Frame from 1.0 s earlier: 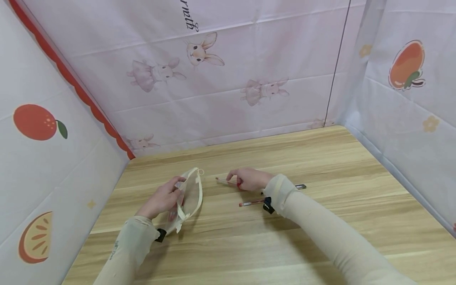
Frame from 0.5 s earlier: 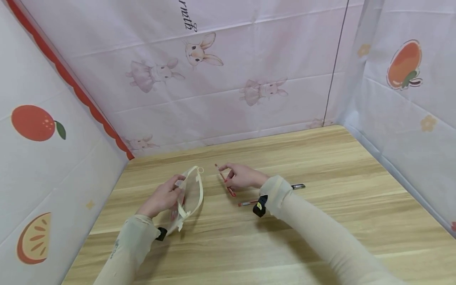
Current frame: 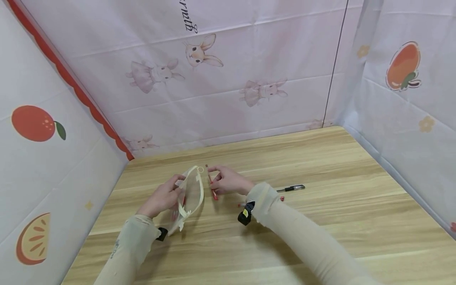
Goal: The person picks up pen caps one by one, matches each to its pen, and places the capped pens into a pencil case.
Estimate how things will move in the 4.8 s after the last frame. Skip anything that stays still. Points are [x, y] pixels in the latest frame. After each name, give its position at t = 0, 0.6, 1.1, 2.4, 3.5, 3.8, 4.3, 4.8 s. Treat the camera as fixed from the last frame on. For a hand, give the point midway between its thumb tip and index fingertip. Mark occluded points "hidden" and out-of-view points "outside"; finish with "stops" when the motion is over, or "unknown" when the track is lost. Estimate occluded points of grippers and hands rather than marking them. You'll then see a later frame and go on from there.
red gel pen: [211, 183] [202, 185] [196, 188] [185, 196] [186, 201] stops
right hand: [206, 179] [198, 179] [192, 182] [190, 186] [209, 179] [216, 178] [233, 175] [254, 176]

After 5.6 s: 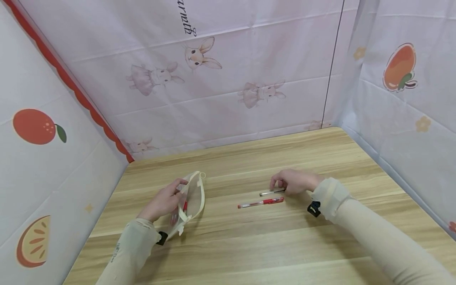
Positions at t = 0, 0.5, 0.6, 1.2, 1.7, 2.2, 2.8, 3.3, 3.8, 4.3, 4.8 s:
black gel pen: [279, 191] [280, 189] [280, 187] [271, 176] [250, 176] [228, 181] [213, 186] [206, 191] [200, 193] [192, 196] [192, 198]
right hand: [276, 191] [279, 188] [278, 187] [263, 174] [244, 172] [222, 175] [209, 179] [201, 184] [195, 185] stops

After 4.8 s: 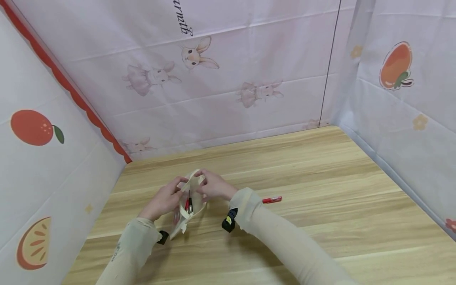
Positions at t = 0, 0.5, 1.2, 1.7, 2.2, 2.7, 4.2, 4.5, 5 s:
red gel pen: [267, 201] [267, 201] [267, 201] [267, 201] [267, 201] [267, 201] [257, 203] [254, 195] [242, 188]
right hand: [193, 184] [201, 180] [215, 179] [231, 184] [250, 191] [257, 199] [258, 200] [252, 194] [236, 187]

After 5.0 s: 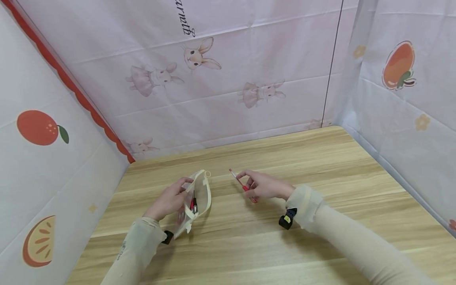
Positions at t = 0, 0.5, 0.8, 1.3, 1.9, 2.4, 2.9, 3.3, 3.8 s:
cream mesh pencil case: [195, 201] [196, 200] [197, 200] [197, 200] [196, 201] [196, 201] [196, 200] [200, 200] [210, 199]
black gel pen: [195, 201] [196, 200] [197, 200] [197, 200] [198, 201] [199, 203] [199, 203] [202, 202] [212, 201]
red gel pen: [243, 185] [230, 185] [222, 186] [213, 188] [209, 190] [196, 195] [196, 196] [199, 196] [209, 195]
left hand: [190, 187] [191, 186] [192, 185] [192, 185] [192, 185] [191, 185] [191, 185] [193, 184] [204, 183]
right hand: [237, 187] [224, 184] [217, 185] [208, 187] [203, 189] [199, 190] [204, 186] [217, 181] [230, 178]

